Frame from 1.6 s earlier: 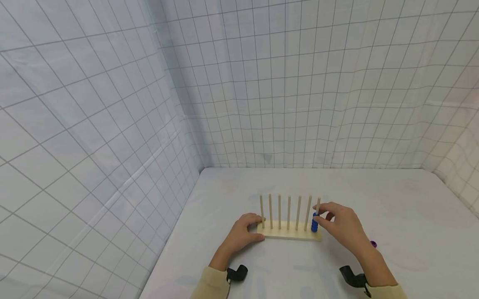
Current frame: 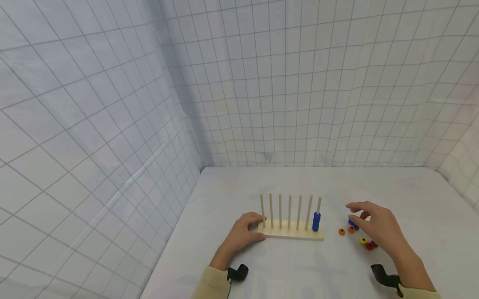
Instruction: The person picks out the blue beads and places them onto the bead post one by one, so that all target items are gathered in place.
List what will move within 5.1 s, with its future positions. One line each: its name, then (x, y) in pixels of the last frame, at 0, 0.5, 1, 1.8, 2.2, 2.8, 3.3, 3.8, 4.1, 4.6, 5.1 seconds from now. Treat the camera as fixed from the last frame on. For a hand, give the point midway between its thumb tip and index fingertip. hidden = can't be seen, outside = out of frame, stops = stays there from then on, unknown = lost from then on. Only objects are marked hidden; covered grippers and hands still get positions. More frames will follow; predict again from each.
right hand: (340, 212) (344, 217) (347, 223) (348, 228) (347, 229) (347, 230) (348, 230) (350, 229) (350, 227) (349, 226) (348, 224)

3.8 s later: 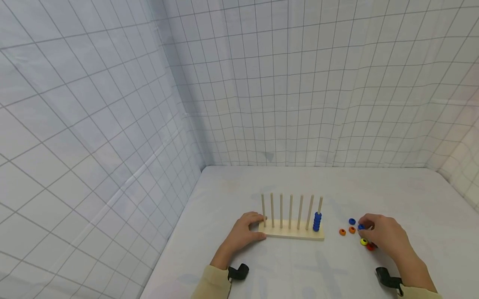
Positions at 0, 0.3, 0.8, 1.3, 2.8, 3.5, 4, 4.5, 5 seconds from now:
blue bead: (361, 227) (361, 225) (360, 224) (359, 222) (352, 213) (349, 209) (346, 207) (343, 203) (340, 201)
right hand: (351, 230) (350, 228) (350, 226) (349, 224) (341, 214) (337, 210) (334, 208) (333, 204) (330, 203)

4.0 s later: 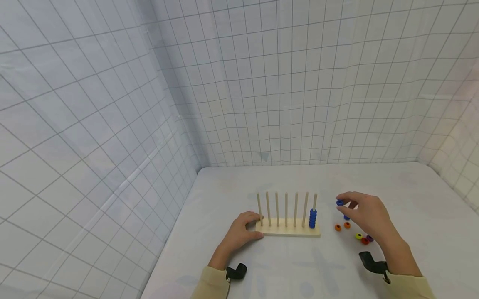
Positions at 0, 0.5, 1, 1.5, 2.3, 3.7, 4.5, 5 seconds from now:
blue bead: (341, 203) (338, 199) (335, 198) (331, 197) (324, 192) (316, 193) (315, 196) (314, 198)
right hand: (329, 204) (328, 201) (325, 199) (321, 198) (314, 194) (306, 194) (305, 197) (306, 198)

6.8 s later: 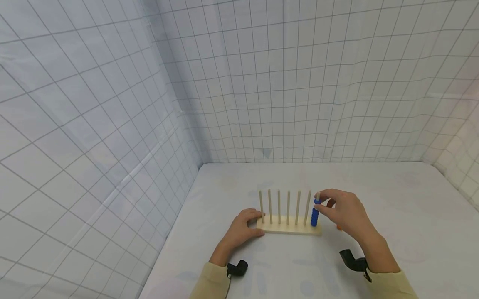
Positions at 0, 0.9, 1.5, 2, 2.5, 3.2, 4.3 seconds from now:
right hand: (308, 203) (308, 206) (307, 209) (306, 209) (306, 209) (319, 201) (339, 205)

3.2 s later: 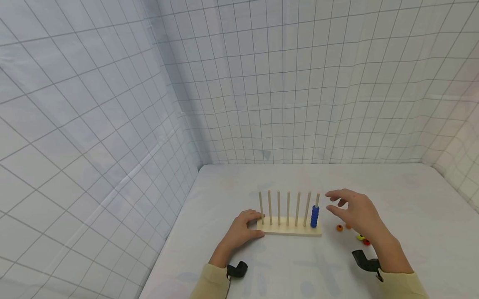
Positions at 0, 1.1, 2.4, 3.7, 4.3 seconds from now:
right hand: (319, 202) (339, 206) (341, 217) (343, 215) (342, 212)

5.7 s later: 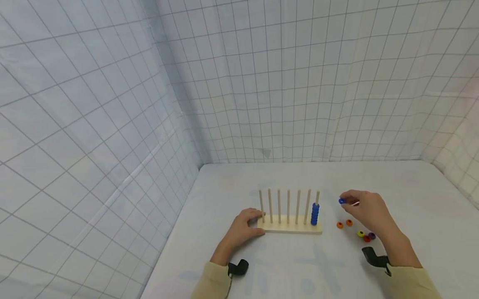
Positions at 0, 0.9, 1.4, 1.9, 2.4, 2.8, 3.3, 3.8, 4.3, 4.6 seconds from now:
blue bead: (342, 200) (336, 197) (334, 194) (330, 192) (327, 190) (323, 189) (320, 189) stops
right hand: (332, 202) (328, 198) (326, 196) (323, 193) (318, 191) (315, 191) (312, 191) stops

